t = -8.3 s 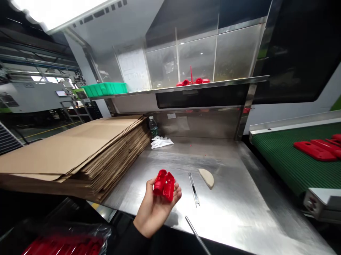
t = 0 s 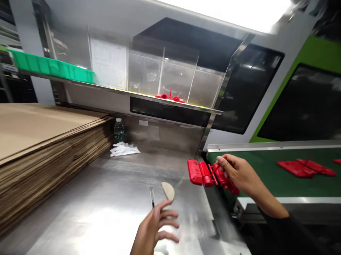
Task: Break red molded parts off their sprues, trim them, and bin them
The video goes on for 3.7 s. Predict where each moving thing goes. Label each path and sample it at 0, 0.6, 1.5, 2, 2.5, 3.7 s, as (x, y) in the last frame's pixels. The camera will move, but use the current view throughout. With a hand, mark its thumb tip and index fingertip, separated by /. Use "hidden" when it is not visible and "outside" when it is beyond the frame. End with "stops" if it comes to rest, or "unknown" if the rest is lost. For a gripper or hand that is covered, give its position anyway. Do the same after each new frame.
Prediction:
red molded plastic part: (199, 173) (174, 201) (149, 205) (156, 217) (150, 231) (146, 239)
red molded plastic part: (228, 181) (203, 198) (185, 200) (185, 217) (200, 242) (209, 219)
red plastic sprue: (214, 174) (188, 183) (168, 188) (165, 205) (175, 242) (164, 214)
left hand: (160, 199)/(173, 196) (161, 185)/(173, 187) (153, 203)/(153, 204) (162, 205)/(167, 196) (148, 223)/(161, 206) (151, 214)/(164, 216)
right hand: (219, 157)/(219, 168) (198, 171)/(194, 173) (197, 202)/(195, 194) (210, 229)/(200, 192) outside/(208, 221) (210, 229)/(211, 227)

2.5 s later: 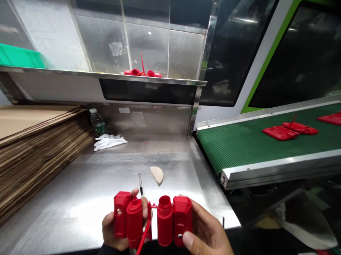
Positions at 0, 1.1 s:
red molded plastic part: (174, 220) (187, 195)
red plastic sprue: (147, 225) (143, 198)
left hand: (116, 213)/(134, 193) (129, 201)/(142, 201)
right hand: (191, 237)/(183, 200) (188, 205)/(190, 202)

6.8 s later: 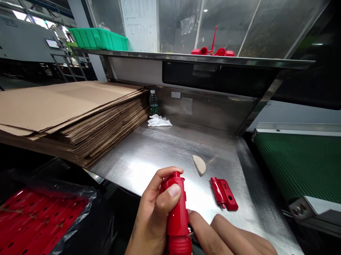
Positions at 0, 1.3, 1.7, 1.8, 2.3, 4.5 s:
red molded plastic part: (176, 214) (172, 207) (172, 204) (172, 203) (145, 203) (152, 170)
metal trimming knife: hidden hidden hidden hidden (190, 182) (197, 178)
left hand: (178, 183)/(179, 173) (178, 183)/(174, 171) (171, 176)/(174, 167) (173, 179)/(174, 166) (128, 169)/(142, 172) (186, 167)/(183, 162)

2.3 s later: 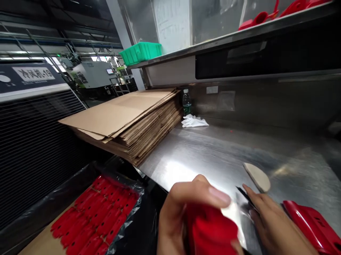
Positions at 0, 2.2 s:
red molded plastic part: (210, 230) (197, 177)
metal trimming knife: (247, 199) (261, 197)
left hand: (193, 186)/(203, 187) (242, 179)/(234, 170)

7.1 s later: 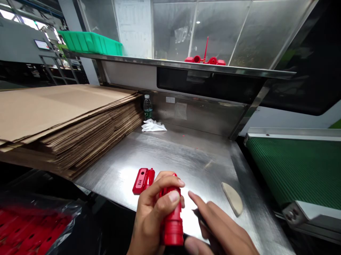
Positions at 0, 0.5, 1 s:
red molded plastic part: (170, 211) (182, 201) (179, 209)
left hand: (176, 191)/(183, 188) (189, 191)/(181, 174) (167, 189)/(189, 183)

